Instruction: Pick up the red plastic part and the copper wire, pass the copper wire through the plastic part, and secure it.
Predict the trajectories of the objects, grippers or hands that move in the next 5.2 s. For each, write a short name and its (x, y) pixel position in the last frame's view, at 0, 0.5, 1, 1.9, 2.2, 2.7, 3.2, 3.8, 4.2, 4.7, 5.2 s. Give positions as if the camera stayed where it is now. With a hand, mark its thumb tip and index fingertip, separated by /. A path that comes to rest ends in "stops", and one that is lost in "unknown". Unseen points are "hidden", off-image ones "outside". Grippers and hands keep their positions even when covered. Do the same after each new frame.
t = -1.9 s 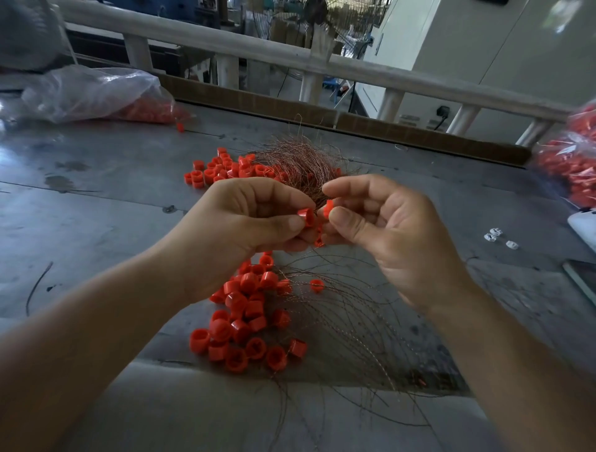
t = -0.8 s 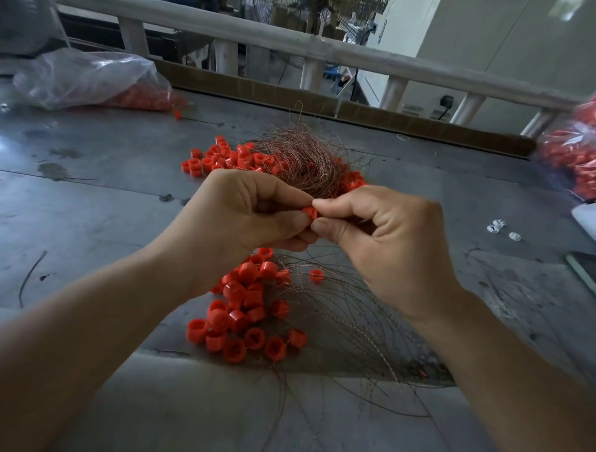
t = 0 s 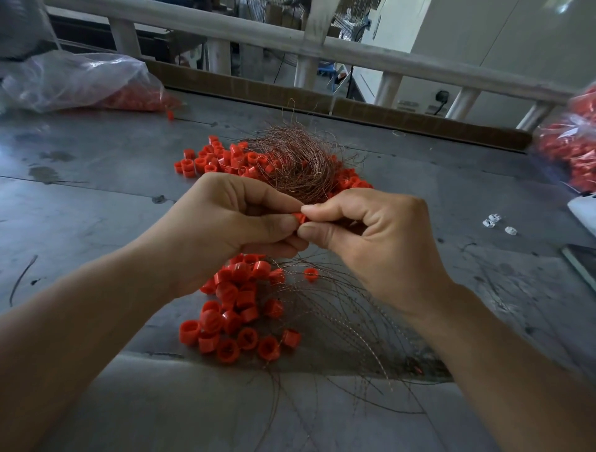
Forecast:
red plastic cap: (299, 218) (303, 222) (308, 224) (269, 195) (263, 199) (236, 247) (236, 247) (236, 247) (236, 247) hidden hidden
small red plastic insert: (303, 218) (306, 222) (293, 213) (270, 197) (265, 200) hidden hidden hidden hidden hidden hidden
thin copper wire: hidden hidden hidden (292, 209) (298, 203) (317, 260) hidden hidden hidden hidden hidden
red plastic cap: hidden hidden hidden hidden hidden hidden (214, 200) (245, 201) (280, 202) (297, 207) (302, 203)
thin copper wire: hidden hidden hidden hidden hidden hidden hidden (348, 212) (330, 193) (347, 172) (313, 208)
left hand: (295, 237)/(317, 220) (304, 247)/(319, 218) (317, 248)/(322, 171) (280, 186)/(296, 145) (272, 193)/(291, 156) (247, 216)/(260, 211) (209, 193)/(211, 172) (282, 202)/(286, 188) (283, 226)/(297, 192) (302, 237)/(314, 201) (304, 237)/(323, 189)
right hand: (296, 225)/(295, 204) (290, 232)/(284, 184) (293, 225)/(287, 229) (293, 217)/(285, 207) (305, 205)/(298, 206) (295, 251)/(290, 254) (297, 230)/(307, 243) (369, 201)/(335, 188) (336, 198)/(329, 179) (342, 170)/(348, 151) (312, 212)/(311, 214)

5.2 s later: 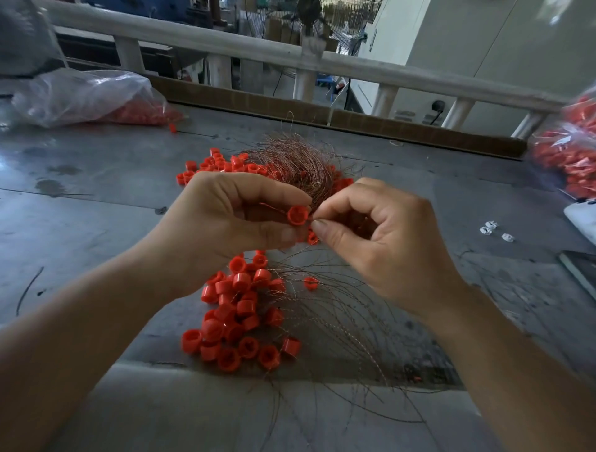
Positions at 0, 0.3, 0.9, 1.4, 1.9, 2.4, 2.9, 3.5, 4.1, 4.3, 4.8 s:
red plastic cap: (298, 214) (303, 216) (304, 212) (301, 211) (308, 221) (302, 214) (304, 216) (301, 222) (298, 222) stops
thin copper wire: (310, 219) (316, 220) (318, 218) (316, 216) (320, 238) (331, 258) (334, 255) hidden hidden hidden hidden
small red plastic insert: hidden hidden hidden hidden hidden (389, 229) (365, 224) (323, 215) (320, 213) (310, 216) (301, 223)
left hand: (300, 247)/(319, 201) (289, 237)/(321, 200) (284, 230)/(321, 193) (289, 234)/(319, 199) (309, 234)/(323, 204) (302, 231)/(317, 206) (307, 243)/(320, 213) (293, 236)/(321, 215) (290, 237)/(319, 215) (289, 234)/(315, 213) (292, 239)/(314, 215)
right hand: (309, 223)/(308, 225) (314, 223)/(314, 227) (315, 219)/(317, 222) (315, 224)/(310, 225) (300, 247)/(306, 248) (386, 203)/(380, 203) (388, 214)/(385, 218) (321, 210)/(314, 208) (312, 215)/(309, 202) (299, 224)/(295, 204) (292, 229)/(295, 193)

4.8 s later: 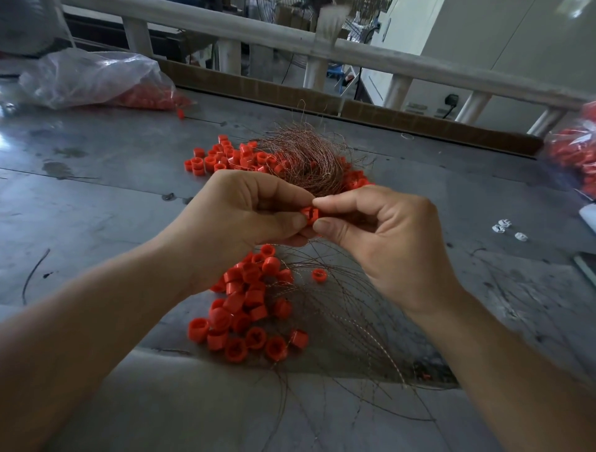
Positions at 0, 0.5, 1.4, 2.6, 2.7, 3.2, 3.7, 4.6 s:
red plastic cap: (308, 215) (312, 220) (316, 224) (301, 222) (286, 199) (281, 262) stops
thin copper wire: hidden hidden hidden (283, 239) (295, 221) (299, 231) (290, 253) hidden
small red plastic insert: (316, 214) (317, 219) (320, 225) (303, 223) (288, 201) hidden hidden hidden
left hand: (306, 230)/(329, 207) (314, 234)/(335, 211) (310, 244)/(331, 220) (318, 224)/(327, 176) (297, 204)/(313, 159) (248, 150)/(268, 138) (225, 187)/(236, 176) (244, 175)/(234, 186)
right hand: (306, 221)/(310, 184) (307, 227)/(310, 197) (302, 232)/(297, 191) (281, 242)/(290, 212) (289, 230)/(291, 224) (300, 227)/(300, 235) (283, 256)/(299, 265) (384, 159)/(384, 196)

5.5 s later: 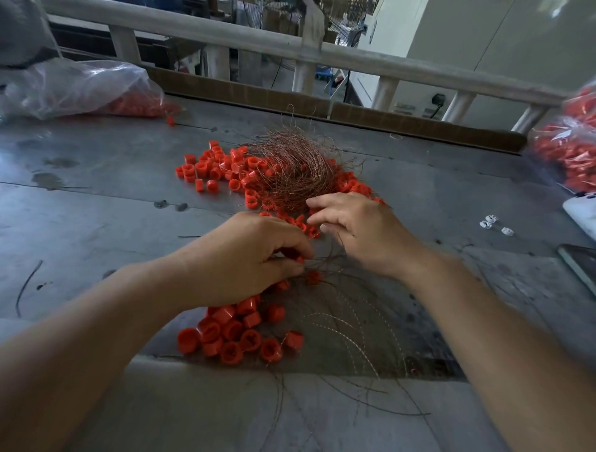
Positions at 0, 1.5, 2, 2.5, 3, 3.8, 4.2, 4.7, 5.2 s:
red plastic cap: (294, 255) (295, 202) (296, 205) (307, 204) (312, 198) (315, 198) (309, 193) (311, 201) (300, 188)
thin copper wire: hidden (334, 186) (328, 198) (319, 211) (327, 206) (329, 206) (327, 200) (330, 224) (337, 244)
left hand: (305, 265)/(320, 257) (308, 226)/(311, 191) (316, 231)/(323, 191) (317, 230)/(318, 198) (312, 229)/(328, 183) (302, 217)/(323, 177) (297, 217)/(324, 188) (298, 222)/(326, 202) (287, 206)/(314, 187)
right hand: (318, 221)/(304, 215) (340, 185)/(336, 185) (335, 196)/(334, 199) (315, 211)/(314, 214) (327, 207)/(328, 211) (326, 205)/(327, 209) (331, 200)/(322, 201) (305, 231)/(335, 207) (383, 201)/(387, 206)

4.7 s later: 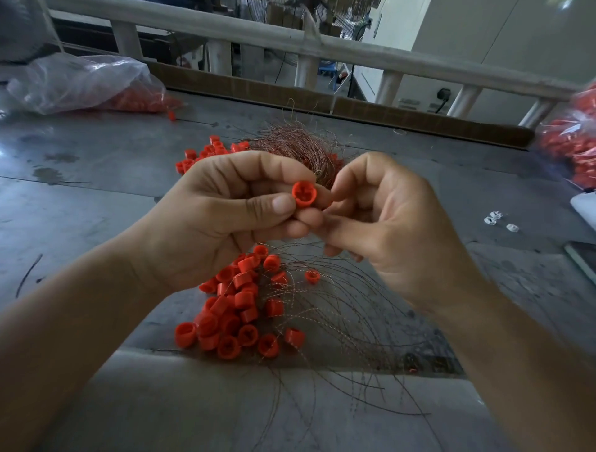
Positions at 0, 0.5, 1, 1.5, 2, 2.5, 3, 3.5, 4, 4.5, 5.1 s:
red plastic cap: (304, 193) (292, 179) (296, 185) (298, 200) (295, 203) (300, 208) (303, 213) (307, 219) (308, 222) hidden hidden
thin copper wire: (324, 216) (331, 236) (337, 237) hidden hidden hidden hidden hidden hidden hidden hidden
small red plastic insert: hidden (390, 236) (389, 237) (354, 193) (319, 197) (306, 206) (307, 213) (310, 219) hidden hidden hidden
left hand: (291, 214)/(319, 194) (280, 198)/(307, 179) (285, 205)/(310, 185) (289, 214)/(314, 196) (291, 215)/(303, 193) (300, 221)/(319, 204) (303, 228)/(322, 214) (301, 233)/(320, 225) (302, 232)/(320, 202) (320, 247)/(332, 185) (323, 233)/(330, 186)
right hand: (300, 224)/(329, 200) (382, 195)/(386, 201) (386, 228)/(384, 233) (338, 204)/(348, 184) (317, 217)/(314, 187) (298, 224)/(300, 194) (297, 226)/(297, 202) (297, 230)/(300, 210) (287, 234)/(286, 221) (279, 226)/(293, 234) (276, 235)/(287, 223)

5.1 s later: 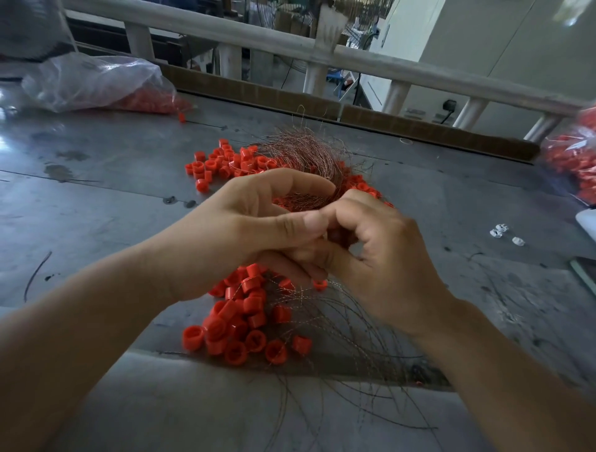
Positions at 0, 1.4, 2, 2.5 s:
red plastic cap: hidden (299, 212) (319, 220) (318, 235)
small red plastic insert: hidden (301, 213) (321, 221) hidden
left hand: (337, 243)/(342, 195) (306, 244)/(331, 206) (312, 253)/(321, 194) (360, 253)/(354, 177)
right hand: (288, 242)/(298, 230) (296, 252)/(302, 193) (300, 239)/(305, 199) (309, 233)/(307, 232)

